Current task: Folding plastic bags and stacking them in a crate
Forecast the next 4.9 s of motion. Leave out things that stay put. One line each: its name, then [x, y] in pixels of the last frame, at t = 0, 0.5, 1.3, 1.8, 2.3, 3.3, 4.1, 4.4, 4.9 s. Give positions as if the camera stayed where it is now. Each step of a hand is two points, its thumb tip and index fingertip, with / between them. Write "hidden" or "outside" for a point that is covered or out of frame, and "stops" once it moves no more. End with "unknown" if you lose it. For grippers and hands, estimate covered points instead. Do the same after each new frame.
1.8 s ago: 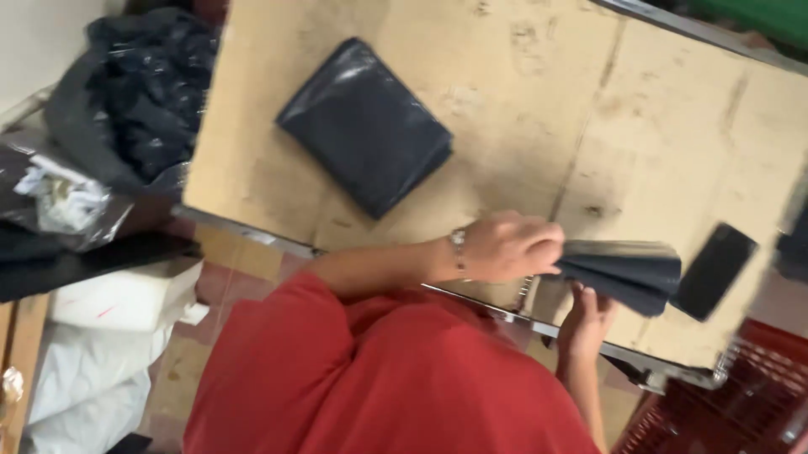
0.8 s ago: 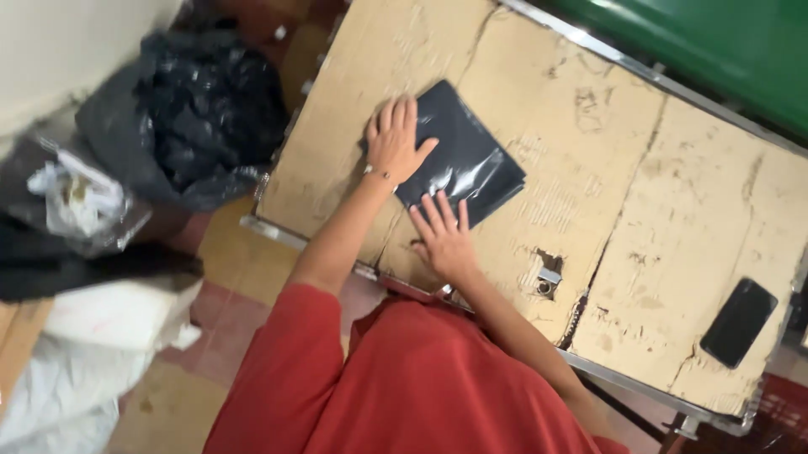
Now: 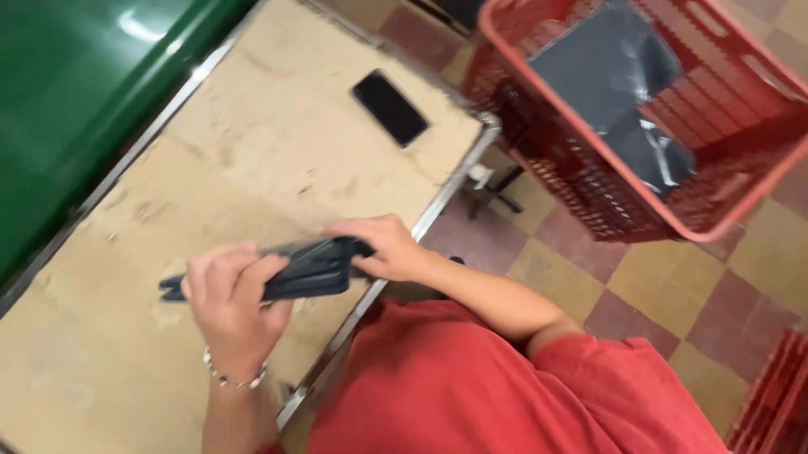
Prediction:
folded black plastic bag bundle: [293, 271] [746, 118] [629, 173] [646, 165] [642, 150] stops
left hand: [280, 270]/[280, 263] [470, 154]/[464, 140] [413, 172]/[405, 164] [411, 189]/[403, 176] [348, 248]/[343, 240] [216, 415]/[214, 412] [186, 358]/[190, 363] stops
right hand: [354, 257]/[326, 231] [754, 148]/[761, 143] [652, 194]/[655, 195] [586, 186]/[606, 146] [644, 110]/[653, 109] [279, 249]/[271, 220] [281, 245]/[274, 215] stops

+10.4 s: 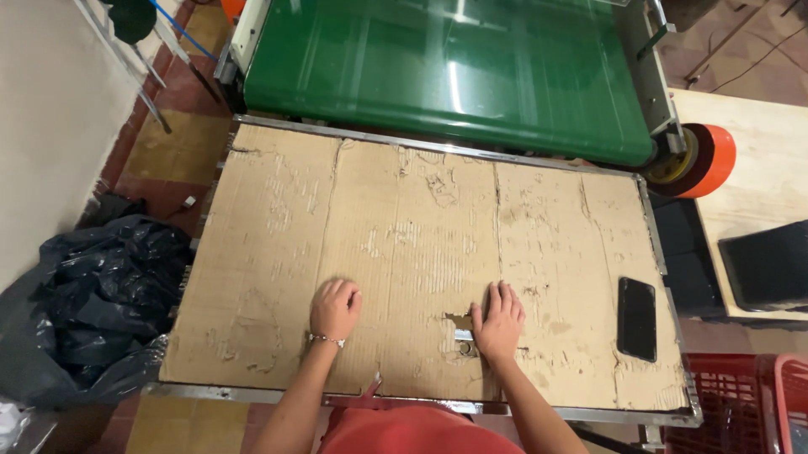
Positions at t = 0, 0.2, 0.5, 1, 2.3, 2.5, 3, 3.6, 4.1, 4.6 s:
black plastic bags: hidden hidden hidden hidden [368, 43] [358, 80] [348, 166] [346, 240] [345, 236] [345, 244]
black plastic bags: hidden hidden hidden hidden [525, 62] [526, 90] [520, 248] stops
left hand: [358, 292]/[355, 294] [358, 292]/[355, 294] [358, 292]/[356, 293] [358, 290]/[355, 292] [350, 131]/[362, 139] [343, 128]/[356, 135] [323, 249]/[317, 263] [308, 277]/[307, 259] [321, 287]/[328, 265] [329, 320]/[327, 318]
right hand: [473, 304]/[492, 283] [473, 305]/[493, 284] [472, 305]/[492, 284] [472, 303]/[492, 283] [526, 146]/[509, 153] [525, 143]/[509, 154] [471, 274]/[430, 277] [426, 320]/[451, 289] [425, 329]/[437, 314] [418, 323]/[427, 318]

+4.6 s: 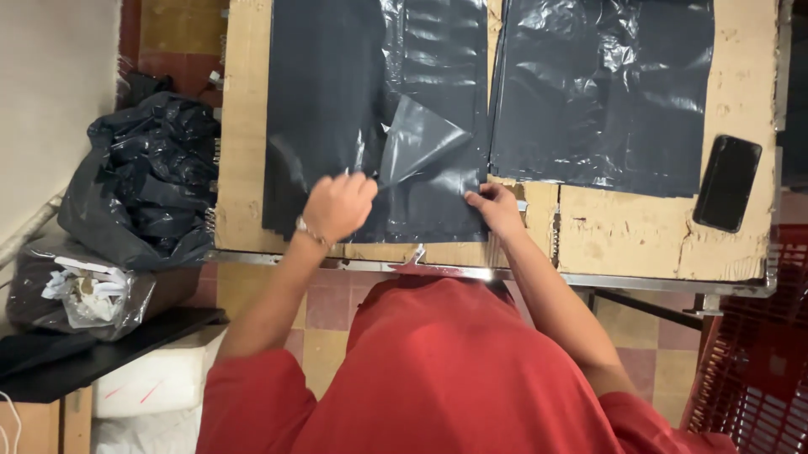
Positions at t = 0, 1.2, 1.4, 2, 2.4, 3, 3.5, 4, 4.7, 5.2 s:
black plastic bags: [376, 107] [394, 136] [385, 209] [367, 59] [380, 62] [386, 82] [383, 117] [385, 126] [392, 184] [388, 163]
left hand: [365, 194]/[363, 192] [286, 260]/[278, 228] [213, 342]/[224, 326] outside/[227, 11] [286, 51]/[262, 49] [294, 40]/[339, 37] [302, 80]/[274, 75] [359, 158]/[327, 115] [337, 152]/[359, 193] [330, 153]/[312, 152]
right hand: [460, 197]/[471, 191] [509, 178]/[506, 170] [618, 314]/[586, 287] outside outside [453, 12]/outside [459, 170]/[451, 136] [429, 99]/[440, 55] [416, 233]/[424, 239] [508, 190]/[507, 180]

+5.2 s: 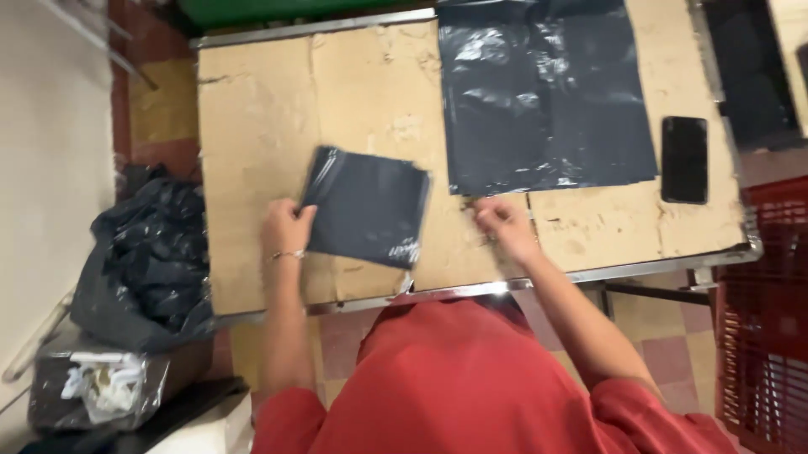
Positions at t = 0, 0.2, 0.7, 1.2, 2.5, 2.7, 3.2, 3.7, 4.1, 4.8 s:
black plastic bags: [367, 207] [334, 205] [320, 203] stops
black plastic bags: [545, 88] [544, 82] [539, 11] [538, 6] [584, 74] [602, 138] [529, 127] [510, 122] stops
left hand: [313, 208]/[296, 210] [317, 185]/[297, 179] [512, 210]/[509, 160] [499, 165]/[505, 159] [554, 187]/[566, 189] [543, 284]/[563, 300] [424, 36]/[424, 47] [433, 139]/[416, 141] [425, 237]/[412, 231] [512, 226]/[505, 203]
right hand: [482, 209]/[480, 201] [579, 155]/[595, 144] [588, 138]/[630, 130] [558, 144]/[566, 140] [640, 223]/[639, 214] [783, 266]/[783, 259] [631, 96]/[631, 90] [591, 130]/[601, 127] [625, 218]/[637, 196] [544, 178]/[559, 149]

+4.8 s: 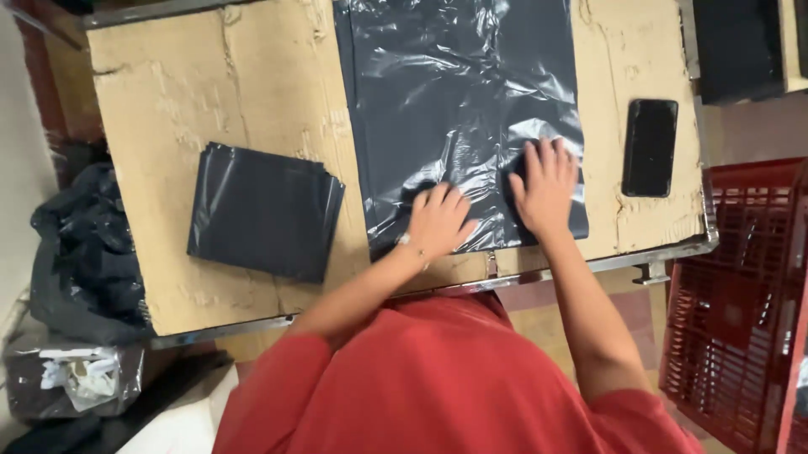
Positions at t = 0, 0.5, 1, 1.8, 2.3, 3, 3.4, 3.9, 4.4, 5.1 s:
black plastic bags: [467, 124] [465, 132] [464, 121] [477, 122] [465, 119] [466, 130] [463, 129] [470, 188] [480, 185] [474, 192]
left hand: [475, 228]/[468, 203] [490, 174]/[488, 148] [375, 89]/[417, 94] [301, 120]/[359, 106] [466, 144]/[454, 106] [447, 81]/[420, 50] [474, 101]/[475, 101] [331, 149]/[349, 147] [400, 167]/[374, 141] [473, 193]/[463, 151]
right hand: [508, 177]/[525, 146] [522, 40]/outside [556, 50]/[559, 38] outside [468, 164]/[459, 123] [512, 35]/outside [516, 30]/[518, 1] [558, 210]/[551, 210] [526, 241]/[527, 218] [464, 177]/[483, 137]

